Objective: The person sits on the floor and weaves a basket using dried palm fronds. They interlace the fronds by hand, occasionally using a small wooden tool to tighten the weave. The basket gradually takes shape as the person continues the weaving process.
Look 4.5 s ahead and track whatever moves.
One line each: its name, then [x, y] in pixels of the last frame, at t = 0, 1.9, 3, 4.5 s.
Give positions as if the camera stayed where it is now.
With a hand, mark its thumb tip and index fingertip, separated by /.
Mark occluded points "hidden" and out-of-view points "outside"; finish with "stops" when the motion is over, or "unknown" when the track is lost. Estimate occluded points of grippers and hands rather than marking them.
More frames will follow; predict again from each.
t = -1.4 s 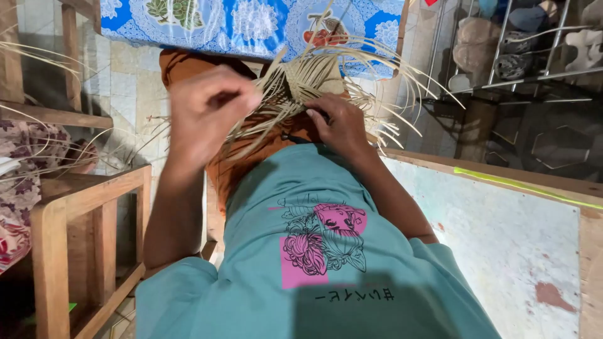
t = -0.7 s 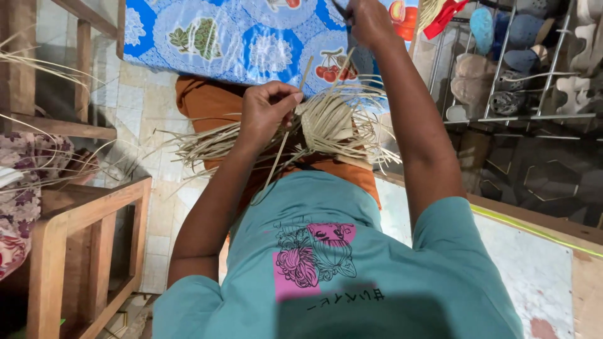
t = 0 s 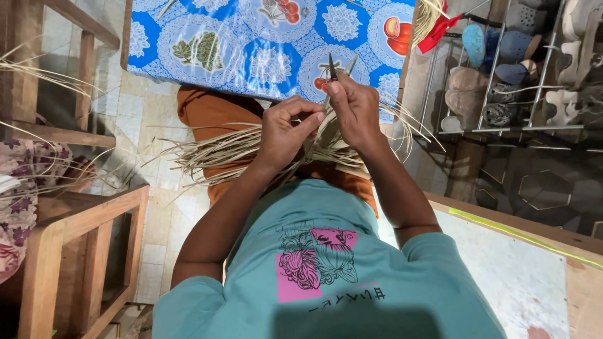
partly woven palm frond basket: [325, 139] [322, 138] [317, 120] [319, 118]
left hand: [323, 114]/[323, 109] [267, 129]/[268, 136] [292, 131]/[288, 134] [302, 130]/[296, 133]
right hand: [333, 78]/[331, 106] [382, 102]/[372, 108] [329, 143]/[314, 136] [338, 149]/[313, 135]

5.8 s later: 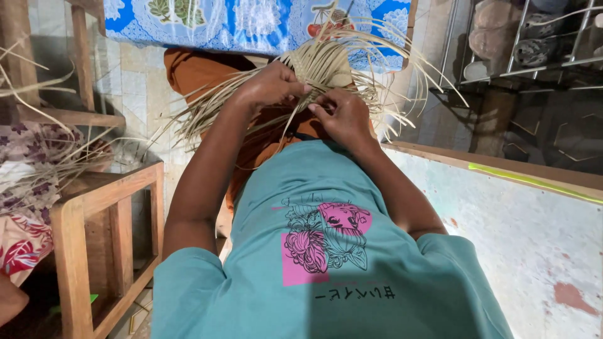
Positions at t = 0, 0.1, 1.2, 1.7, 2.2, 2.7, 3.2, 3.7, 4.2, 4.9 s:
partly woven palm frond basket: [318, 69] [318, 68] [319, 68] [317, 70] [326, 77] [327, 77] [326, 79] [324, 78] [324, 80] [325, 86]
left hand: [312, 89]/[294, 101] [314, 89]/[285, 94] [304, 78]/[295, 94] [304, 80]/[284, 98] [319, 90]/[309, 98] [311, 90]/[304, 99] [310, 94]/[303, 105] [309, 92]/[302, 103] [311, 100]/[303, 107] [313, 99]/[293, 112]
right hand: [313, 104]/[320, 108] [317, 101]/[323, 108] [406, 157]/[407, 161] [417, 128]/[414, 127] [332, 122]/[322, 109] [340, 114]/[327, 104] [341, 117]/[329, 106] [341, 115]/[325, 104] [335, 113]/[320, 110] [335, 119]/[322, 109]

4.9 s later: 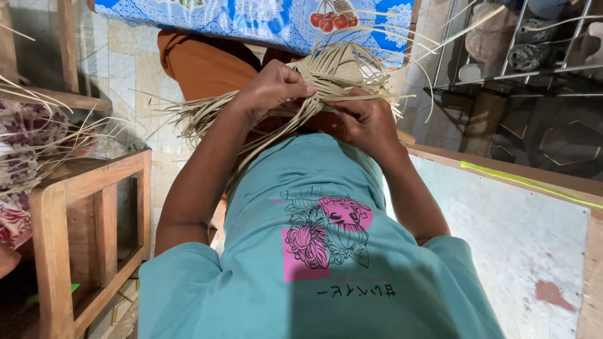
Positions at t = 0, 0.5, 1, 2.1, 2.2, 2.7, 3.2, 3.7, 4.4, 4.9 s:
partly woven palm frond basket: [330, 76] [330, 80] [330, 80] [336, 74] [336, 74] [335, 77] [338, 70] stops
left hand: [316, 89]/[296, 101] [320, 95]/[305, 105] [314, 102]/[313, 105] [319, 97]/[323, 100] [321, 97]/[323, 101] [318, 100]/[319, 105] [322, 95]/[326, 95] [323, 97]/[326, 97] [327, 100]/[327, 103] [326, 104]/[324, 105]
right hand: [339, 111]/[326, 99] [337, 111]/[329, 102] [340, 112]/[329, 105] [349, 117]/[334, 106] [351, 117]/[336, 107] [340, 113]/[331, 110] [349, 110]/[339, 100] [350, 112]/[337, 99] [358, 117]/[339, 105] [345, 116]/[336, 104]

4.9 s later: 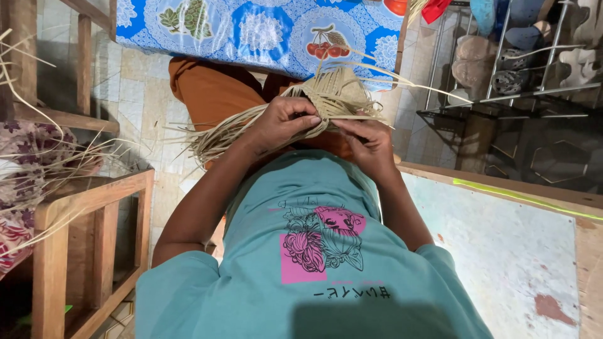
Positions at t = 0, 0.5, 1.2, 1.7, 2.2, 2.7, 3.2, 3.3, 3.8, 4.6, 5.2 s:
partly woven palm frond basket: [334, 94] [335, 92] [337, 93] [338, 88] [328, 87] [322, 87] [319, 84] [319, 85] [320, 86] [316, 88] [320, 105]
left hand: [321, 121]/[320, 122] [320, 117]/[319, 120] [317, 107]/[323, 110] [320, 119]/[323, 119] [223, 285]/[214, 277] [298, 109]/[300, 101] [304, 120]/[304, 119] [308, 119]/[307, 119] [302, 114]/[300, 116] [288, 99]/[287, 104] [280, 69]/[279, 76]
right hand: [339, 132]/[330, 120] [339, 127]/[331, 121] [340, 117]/[337, 113] [336, 114]/[333, 109] [330, 109]/[327, 101] [321, 109]/[319, 105] [314, 122]/[315, 116] [317, 121]/[317, 117] [316, 114]/[315, 112] [319, 112]/[314, 105] outside

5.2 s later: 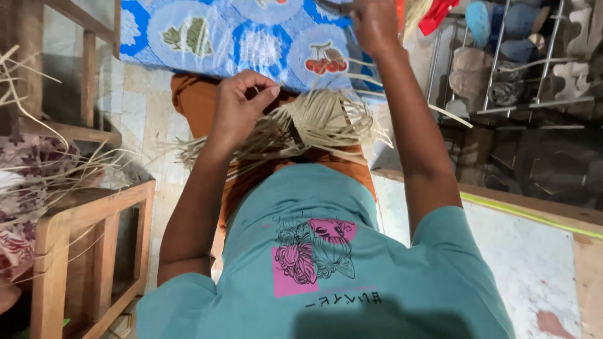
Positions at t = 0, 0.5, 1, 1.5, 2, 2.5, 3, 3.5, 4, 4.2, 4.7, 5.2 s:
partly woven palm frond basket: [316, 121] [310, 117] [310, 122] [311, 123] [312, 117] [309, 113] [313, 117] [318, 115] [308, 89] stops
small dark-bladed knife: [334, 8] [305, 6] [303, 59] [309, 66] outside [308, 2] hidden hidden hidden hidden hidden hidden
left hand: [276, 87]/[276, 93] [276, 70]/[277, 68] [299, 80]/[299, 75] [304, 83]/[306, 79] [272, 63]/[268, 66] [249, 73]/[248, 74] [265, 99]/[261, 105] [285, 133]/[285, 132] [274, 97]/[270, 104] [276, 93]/[272, 99] [281, 90]/[277, 97] [281, 91]/[278, 98]
right hand: [355, 15]/[354, 11] [316, 26]/[307, 31] [302, 60]/[313, 88] [310, 67]/[318, 97] [319, 10]/[343, 37] [313, 5]/outside [369, 122]/[366, 125] [324, 143]/[326, 140] [314, 113]/[303, 103] [314, 107]/[300, 98] [324, 110]/[299, 98] [326, 113]/[299, 99]

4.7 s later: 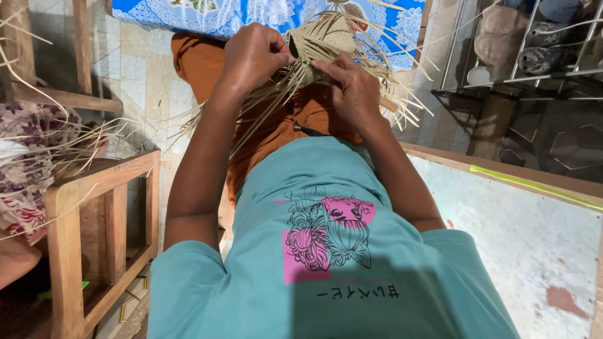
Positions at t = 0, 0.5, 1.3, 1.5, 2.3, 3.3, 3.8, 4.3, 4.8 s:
partly woven palm frond basket: [320, 47] [320, 47] [320, 47] [321, 47] [323, 46] [330, 49] [335, 48] stops
left hand: [293, 52]/[287, 61] [292, 54]/[289, 63] [296, 58]/[294, 63] [301, 58]/[292, 65] [298, 53]/[293, 60] [313, 48]/[304, 64] [324, 53]/[295, 63] [317, 56]/[307, 65] [319, 57]/[312, 69]
right hand: [340, 77]/[312, 62] [342, 80]/[313, 63] [345, 83]/[314, 64] [346, 83]/[317, 61] [339, 83]/[320, 58] [330, 85]/[329, 80] [327, 72]/[334, 88] [388, 101]/[392, 112] [419, 128]/[416, 136]

